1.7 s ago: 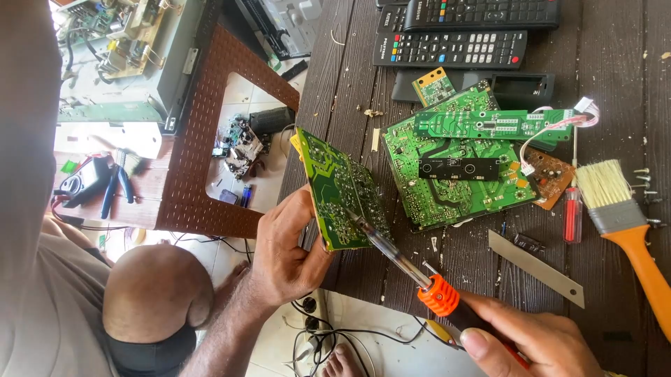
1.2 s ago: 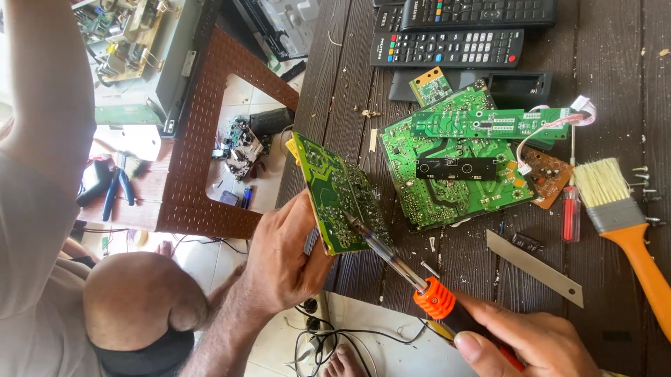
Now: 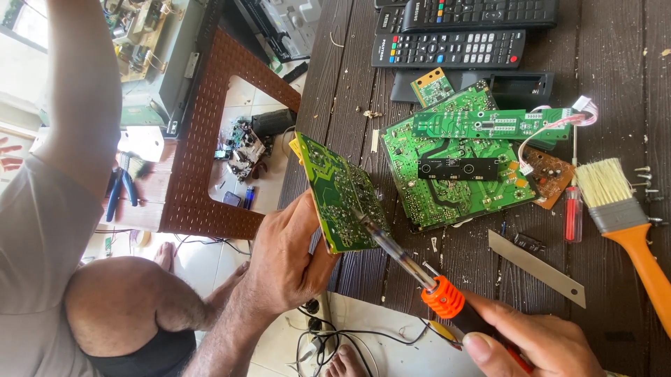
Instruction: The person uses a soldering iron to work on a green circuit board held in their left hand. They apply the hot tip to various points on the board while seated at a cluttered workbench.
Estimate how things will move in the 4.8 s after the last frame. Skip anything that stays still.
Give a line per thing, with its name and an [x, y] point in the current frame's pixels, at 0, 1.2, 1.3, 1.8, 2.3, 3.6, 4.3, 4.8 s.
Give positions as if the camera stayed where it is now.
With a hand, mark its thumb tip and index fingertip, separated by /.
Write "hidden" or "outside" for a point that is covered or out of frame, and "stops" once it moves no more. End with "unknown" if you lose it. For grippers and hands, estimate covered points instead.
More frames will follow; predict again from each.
green and tan circuit board with yellow component: [343, 195] [343, 196] [344, 196] [341, 196] [344, 196] [361, 172] [365, 169] [318, 188]
orange and black soldering iron: [443, 297] [437, 298] [437, 298] [437, 298] [440, 299] [511, 279] [518, 280] [536, 278]
left hand: [335, 222]/[346, 210] [329, 225]/[342, 211] [332, 223]/[337, 222] [326, 224]/[332, 225] [337, 227]/[340, 221] [355, 215]/[363, 207] [355, 216]/[371, 203] [318, 225]/[318, 229]
right hand: [477, 336]/[457, 289] [470, 334]/[449, 294] [470, 333]/[448, 294] [469, 333]/[455, 296] [473, 334]/[451, 295] [523, 320]/[501, 282] [530, 328]/[505, 280] [548, 329]/[519, 277]

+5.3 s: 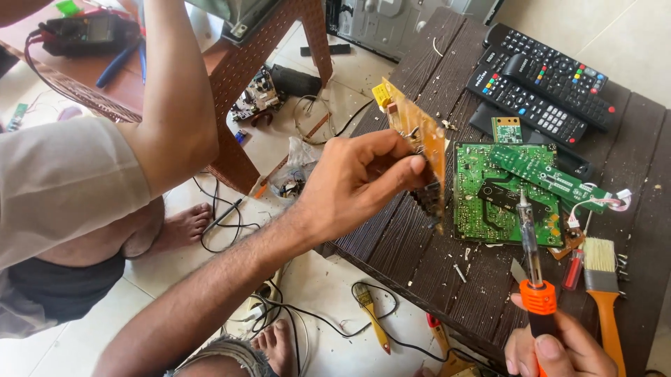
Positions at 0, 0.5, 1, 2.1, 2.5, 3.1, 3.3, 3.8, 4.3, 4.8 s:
green and tan circuit board with yellow component: [421, 149] [407, 141] [396, 132] [409, 137] [397, 125] [438, 107] [432, 106] [423, 131] [433, 124] [411, 164]
orange and black soldering iron: [538, 296] [527, 279] [504, 256] [475, 270] [477, 268] [509, 257] [526, 254] [524, 255] [521, 255] [486, 258]
left hand: [424, 166]/[418, 175] [408, 134]/[394, 153] [395, 124]/[388, 146] [408, 135]/[375, 132] [378, 122]/[384, 112] [408, 140]/[423, 138] [414, 144]/[417, 137] [441, 103]/[445, 88] [435, 109]/[440, 103] [408, 149]/[413, 134]
right hand: [539, 340]/[519, 296] [538, 319]/[513, 281] [509, 294]/[491, 259] [492, 311]/[474, 277] [494, 310]/[476, 275] [523, 300]/[501, 261] [534, 297]/[509, 259] [532, 298]/[508, 258] [529, 297]/[505, 259] [496, 304]/[483, 269]

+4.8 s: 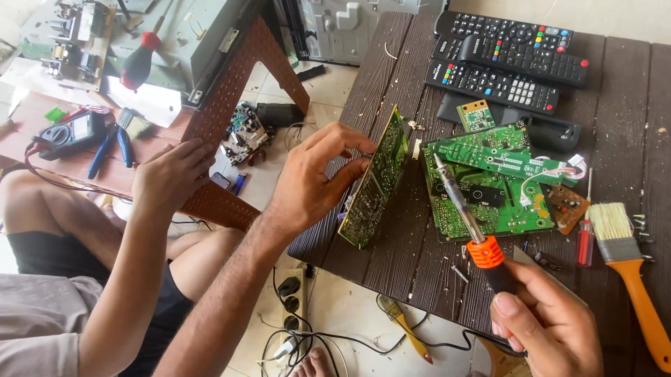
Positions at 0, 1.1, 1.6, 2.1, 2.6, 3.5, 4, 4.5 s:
green and tan circuit board with yellow component: [376, 178] [388, 189] [391, 189] [395, 191] [392, 192] [390, 197] stops
orange and black soldering iron: [484, 252] [454, 257] [451, 258] [452, 258] [453, 258] [451, 260] stops
left hand: [370, 164]/[370, 149] [380, 172]/[379, 169] [379, 172]/[380, 173] [383, 174]/[384, 173] [384, 176]/[385, 173] [379, 181]/[379, 178] stops
right hand: [503, 301]/[487, 263] [474, 301]/[457, 261] [473, 299]/[453, 263] [477, 296]/[453, 264] [477, 299]/[459, 262] [475, 301]/[457, 260] [475, 300]/[457, 261] [475, 308]/[462, 259]

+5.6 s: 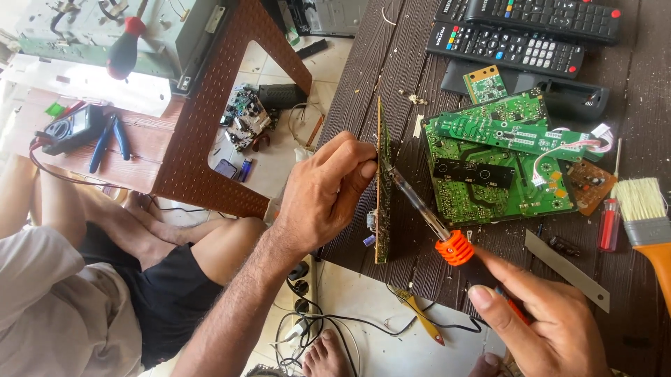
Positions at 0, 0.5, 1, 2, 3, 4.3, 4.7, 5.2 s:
right hand: [481, 293]/[468, 244] [481, 294]/[463, 246] [478, 290]/[464, 247] [486, 290]/[466, 247] [478, 288]/[460, 252] [477, 290]/[456, 256] [476, 291]/[454, 253] [479, 289]/[461, 253]

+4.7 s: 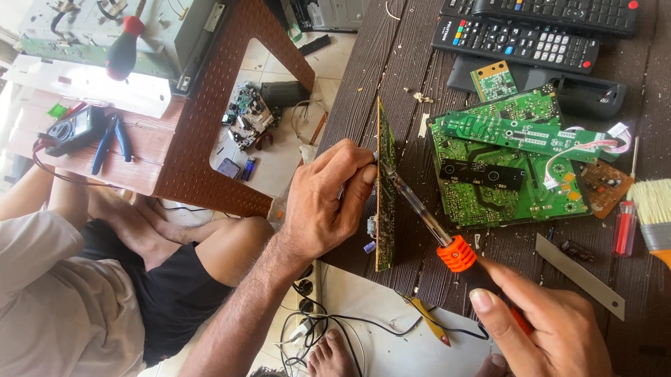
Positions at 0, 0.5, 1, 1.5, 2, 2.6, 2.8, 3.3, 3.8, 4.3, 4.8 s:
right hand: [484, 297]/[461, 257] [487, 296]/[468, 257] [485, 300]/[468, 261] [488, 302]/[466, 257] [490, 304]/[470, 257] stops

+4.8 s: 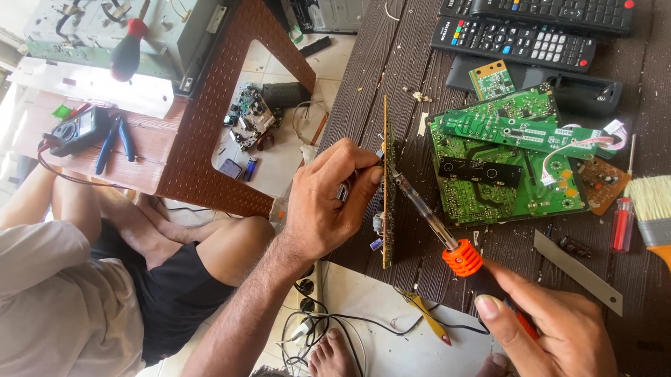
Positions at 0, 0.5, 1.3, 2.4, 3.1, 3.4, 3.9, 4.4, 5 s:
orange and black soldering iron: [462, 258] [461, 259] [461, 254] [460, 251] [457, 251] [461, 250] [460, 250] [465, 247] [453, 237]
left hand: [378, 168]/[373, 171] [375, 168]/[372, 171] [377, 170]/[374, 173] [375, 160]/[376, 154] [380, 163]/[380, 158] [382, 162]/[383, 159] [382, 163]/[380, 161] [370, 162]/[372, 160] [366, 164]/[371, 157]
right hand: [487, 302]/[474, 256] [485, 303]/[473, 258] [487, 298]/[472, 257] [486, 297]/[464, 257] [485, 296]/[464, 257] [487, 296]/[470, 255] [484, 294]/[470, 257] [491, 289]/[466, 258] [475, 279]/[459, 242]

